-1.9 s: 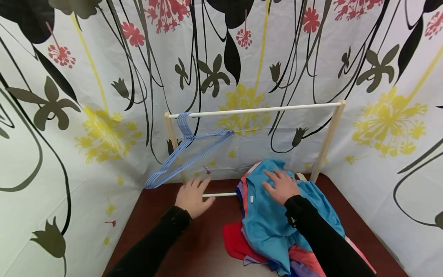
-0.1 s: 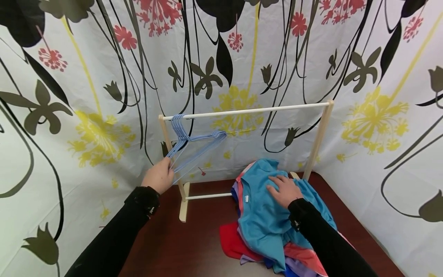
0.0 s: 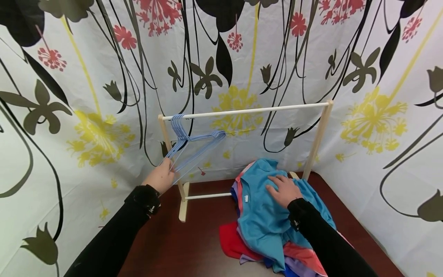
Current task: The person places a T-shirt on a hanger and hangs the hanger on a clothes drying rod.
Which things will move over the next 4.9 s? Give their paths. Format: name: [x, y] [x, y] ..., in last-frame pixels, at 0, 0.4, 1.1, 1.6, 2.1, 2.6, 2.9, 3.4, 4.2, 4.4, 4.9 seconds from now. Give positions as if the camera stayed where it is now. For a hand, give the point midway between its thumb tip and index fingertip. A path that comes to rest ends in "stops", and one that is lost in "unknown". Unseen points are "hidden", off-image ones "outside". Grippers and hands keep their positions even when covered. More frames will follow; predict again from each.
turquoise T-shirt: [277, 215] [277, 215] [277, 215] [277, 215] [277, 215] [277, 215] [266, 213] [262, 212] [260, 211] [260, 210] [263, 208]
light blue wire hanger: [190, 152] [194, 154] [202, 157] [215, 181] [217, 184] [216, 184] [216, 183] [213, 183] [213, 186] stops
left hand: [174, 171] [181, 173] [191, 183] [200, 205] [203, 211] [202, 211] [201, 210] [199, 210] [199, 212] stops
right hand: [271, 182] [272, 183] [271, 188] [269, 192] [258, 183] [253, 179] [249, 176] [244, 175] [249, 175] [251, 175] [255, 172]

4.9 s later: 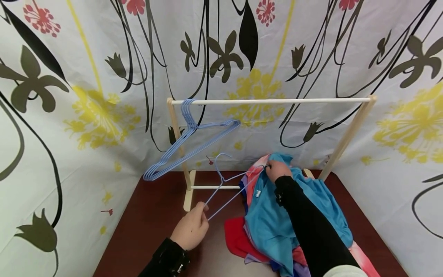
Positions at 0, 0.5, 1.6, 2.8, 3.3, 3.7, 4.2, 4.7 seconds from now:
turquoise T-shirt: [280, 215] [282, 217] [283, 222] [285, 228] [286, 230] [286, 234] [290, 231] [292, 233]
light blue wire hanger: [227, 187] [235, 188] [245, 189] [255, 187] [258, 186] [260, 188] [265, 189] [269, 187]
left hand: [209, 215] [215, 217] [228, 218] [242, 214] [246, 210] [251, 211] [246, 207] [253, 228]
right hand: [271, 170] [270, 166] [265, 172] [260, 174] [256, 175] [258, 177] [263, 170] [267, 168]

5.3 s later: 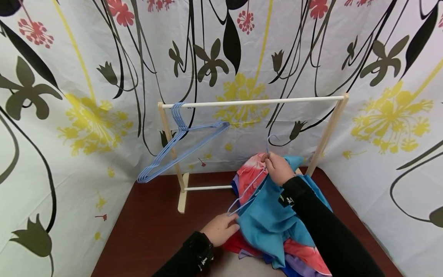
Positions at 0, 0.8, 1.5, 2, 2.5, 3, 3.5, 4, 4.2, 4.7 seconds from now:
turquoise T-shirt: [278, 214] [280, 213] [279, 216] [276, 224] [275, 226] [275, 225] [276, 225] [278, 219] stops
light blue wire hanger: [265, 176] [268, 176] [264, 182] [255, 190] [254, 191] [255, 189] stops
left hand: [242, 225] [236, 224] [241, 216] [247, 206] [254, 198] [247, 204] [250, 211] [251, 212] [252, 216] [250, 218]
right hand: [266, 160] [271, 160] [263, 168] [254, 179] [252, 181] [253, 179] [254, 176] [279, 161] [277, 165] [295, 160]

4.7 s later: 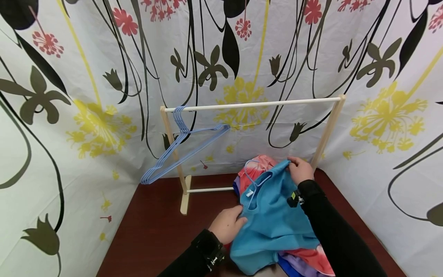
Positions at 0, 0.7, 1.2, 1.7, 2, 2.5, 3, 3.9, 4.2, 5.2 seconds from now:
turquoise T-shirt: [277, 217] [276, 219] [275, 218] [277, 219] [279, 221] [286, 223] [294, 223] [325, 190] [325, 192] [320, 192]
light blue wire hanger: [258, 189] [257, 186] [263, 183] [269, 179] [271, 180] [279, 178] [289, 174] [322, 135] stops
left hand: [250, 217] [249, 217] [247, 225] [245, 236] [248, 235] [259, 234] [274, 234] [316, 196] [328, 186] [332, 208]
right hand: [294, 160] [270, 173] [276, 168] [283, 165] [285, 165] [285, 166] [293, 162] [322, 122] [326, 121] [334, 131]

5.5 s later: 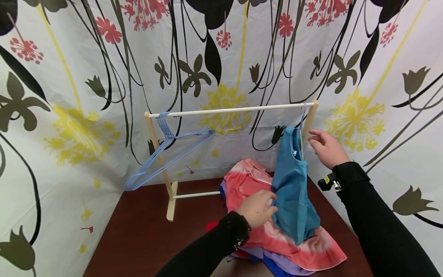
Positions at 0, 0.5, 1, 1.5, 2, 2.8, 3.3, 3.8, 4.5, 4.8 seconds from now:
light blue wire hanger: hidden hidden hidden hidden hidden [177, 150] [180, 149] [183, 149] [196, 172] [199, 181]
left hand: [281, 205] [245, 205] [212, 202] [175, 176] [153, 158] [165, 169] [173, 168] [177, 170] [187, 197] [189, 207]
right hand: [315, 134] [281, 155] [256, 187] [255, 193] [258, 194] [258, 194] [258, 196] [258, 197] [253, 199] [247, 193]

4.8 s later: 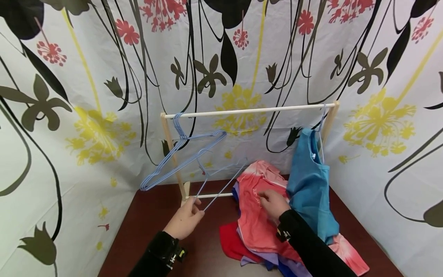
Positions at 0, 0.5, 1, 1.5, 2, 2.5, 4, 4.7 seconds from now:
light blue wire hanger: [213, 182] [217, 188] [217, 192] [219, 193] [229, 196] [236, 195] [242, 188] [246, 185]
pink tie-dye T-shirt: [263, 217] [259, 222] [254, 223] [260, 221] [265, 220] stops
left hand: [204, 209] [207, 215] [208, 220] [210, 221] [216, 223] [224, 223] [233, 215] [240, 209]
right hand: [261, 197] [245, 184] [242, 191] [254, 178] [262, 169] [261, 171] [254, 173] [247, 177]

